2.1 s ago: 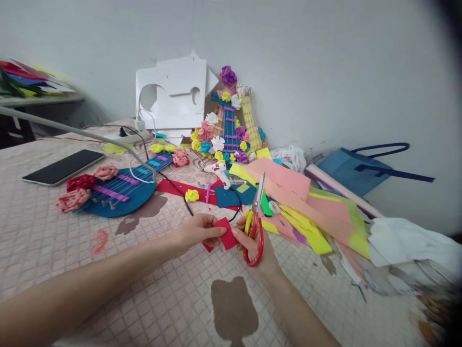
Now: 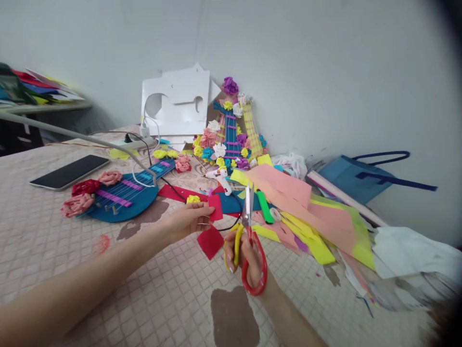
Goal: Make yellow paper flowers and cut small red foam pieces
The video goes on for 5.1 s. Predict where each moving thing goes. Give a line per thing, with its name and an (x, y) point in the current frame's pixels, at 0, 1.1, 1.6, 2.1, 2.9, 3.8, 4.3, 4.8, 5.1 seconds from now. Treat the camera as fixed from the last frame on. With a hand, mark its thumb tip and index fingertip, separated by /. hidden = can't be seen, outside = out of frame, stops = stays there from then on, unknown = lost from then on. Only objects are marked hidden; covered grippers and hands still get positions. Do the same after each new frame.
scissors with red and yellow handles: (248, 243) (227, 256) (227, 256) (228, 256) (230, 257) (231, 258) (233, 255) stops
small red foam piece: (215, 207) (205, 192) (209, 197) (209, 197) (212, 201) (214, 203) (216, 208) stops
left hand: (216, 210)/(210, 210) (204, 196)/(203, 196) (209, 200)/(203, 201) (209, 200)/(203, 202) (213, 206)/(205, 207) (213, 206)/(207, 207) (217, 211)/(210, 213) stops
right hand: (244, 238)/(229, 242) (237, 245)/(209, 272) unknown

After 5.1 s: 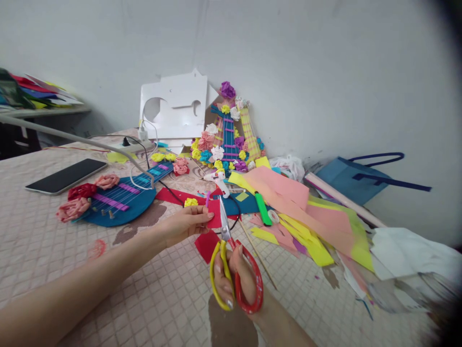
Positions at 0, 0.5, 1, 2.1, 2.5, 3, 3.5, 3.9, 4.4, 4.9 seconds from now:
scissors with red and yellow handles: (231, 257) (263, 228) (261, 230) (267, 233) stops
small red foam piece: (214, 214) (215, 217) (218, 226) (214, 215) (224, 227) (227, 232) (227, 239) (226, 238) stops
left hand: (216, 217)/(209, 218) (217, 219)/(208, 220) (219, 228)/(211, 232) (214, 218)/(209, 221) (224, 233)/(217, 239) (223, 235)/(223, 232) (227, 242)/(223, 244) (227, 241)/(221, 233) (228, 240)/(224, 231) (227, 239)/(220, 239)
right hand: (240, 243)/(216, 265) (262, 232)/(269, 230) (264, 234)/(270, 227) (230, 235)/(236, 243) (228, 234)/(227, 237) (232, 239)/(228, 231) (231, 235)/(233, 241) (236, 231)/(230, 243) (228, 236)/(230, 245) (234, 232)/(230, 246)

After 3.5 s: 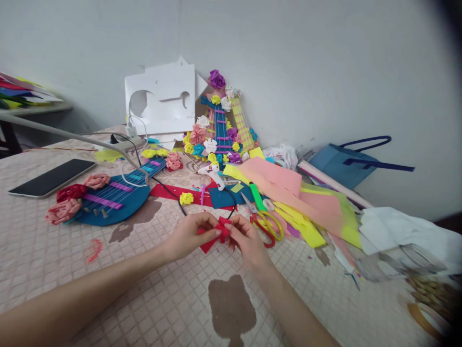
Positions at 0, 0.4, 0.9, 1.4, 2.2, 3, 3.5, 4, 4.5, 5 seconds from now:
left hand: (222, 232)/(219, 233) (223, 230)/(217, 223) (223, 229)/(220, 222) (222, 228)/(216, 229) (222, 228)/(214, 230) (222, 226)/(215, 232) (226, 234)/(218, 238) (224, 226)/(219, 240) (227, 240)/(219, 245) (223, 225)/(219, 238)

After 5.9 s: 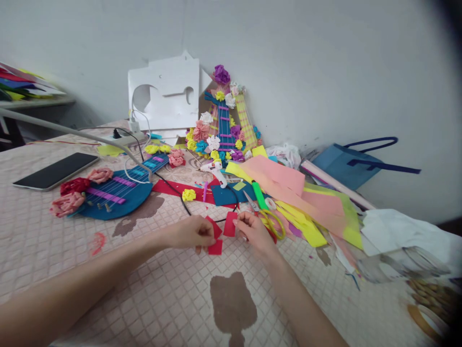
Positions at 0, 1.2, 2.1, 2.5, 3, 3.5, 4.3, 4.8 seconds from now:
small red foam piece: (230, 225) (227, 228) (223, 228) (222, 228) (222, 228) (222, 227) (224, 227) (223, 232)
left hand: (216, 243)/(209, 250) (226, 232)/(223, 236) (226, 226)/(222, 217) (226, 227)/(219, 231) (226, 227)/(218, 230) (228, 233)/(221, 236) (224, 223)/(218, 229) (227, 228)/(221, 234)
right hand: (234, 220)/(239, 225) (231, 224)/(233, 218) (226, 226)/(228, 234) (226, 226)/(228, 235) (229, 224)/(228, 235) (227, 227)/(229, 234) (235, 219)/(228, 230) (227, 228)/(229, 235)

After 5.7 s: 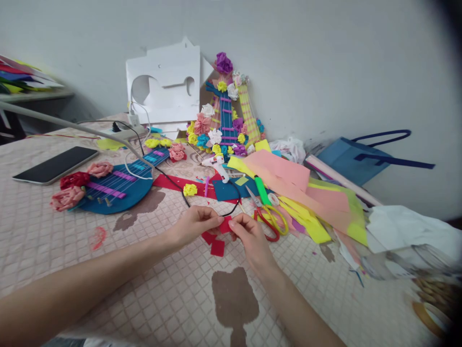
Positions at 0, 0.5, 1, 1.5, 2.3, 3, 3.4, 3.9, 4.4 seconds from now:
left hand: (227, 219)/(220, 228) (229, 222)/(221, 231) (229, 230)/(218, 235) (224, 217)/(218, 224) (226, 218)/(220, 225) (218, 208)/(216, 209) (226, 224)/(215, 227) (224, 219)/(218, 225) (223, 219)/(224, 224)
right hand: (231, 222)/(232, 230) (232, 221)/(234, 230) (232, 221)/(233, 229) (232, 218)/(229, 218) (238, 216)/(232, 215) (230, 227)/(233, 230) (244, 209)/(233, 219) (227, 223)/(228, 230) (226, 222)/(230, 231)

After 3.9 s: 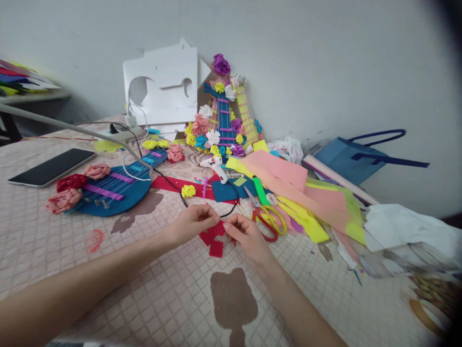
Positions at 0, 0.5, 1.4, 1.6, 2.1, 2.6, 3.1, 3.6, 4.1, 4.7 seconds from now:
scissors with red and yellow handles: (264, 214) (264, 214) (264, 214) (264, 214) (264, 214) (264, 214) (264, 214) (264, 214) (261, 215) (270, 203)
small red foam piece: (220, 227) (220, 226) (220, 227) (222, 227) (220, 227) (222, 230) (225, 227) (223, 219) (215, 209) (217, 211)
left hand: (223, 220)/(216, 225) (221, 220)/(222, 225) (219, 218)/(216, 228) (223, 226)/(227, 227) (220, 219)/(222, 224) (221, 228)/(225, 234) (225, 222)/(220, 228) (225, 221)/(220, 223) (219, 210)/(213, 214) (220, 214)/(214, 218)
right hand: (225, 224)/(226, 231) (225, 223)/(228, 232) (226, 225)/(230, 234) (225, 225)/(230, 234) (225, 228)/(229, 236) (225, 228)/(229, 237) (233, 216)/(230, 228) (227, 223)/(229, 230) (265, 219)/(271, 216) (267, 208)/(269, 208)

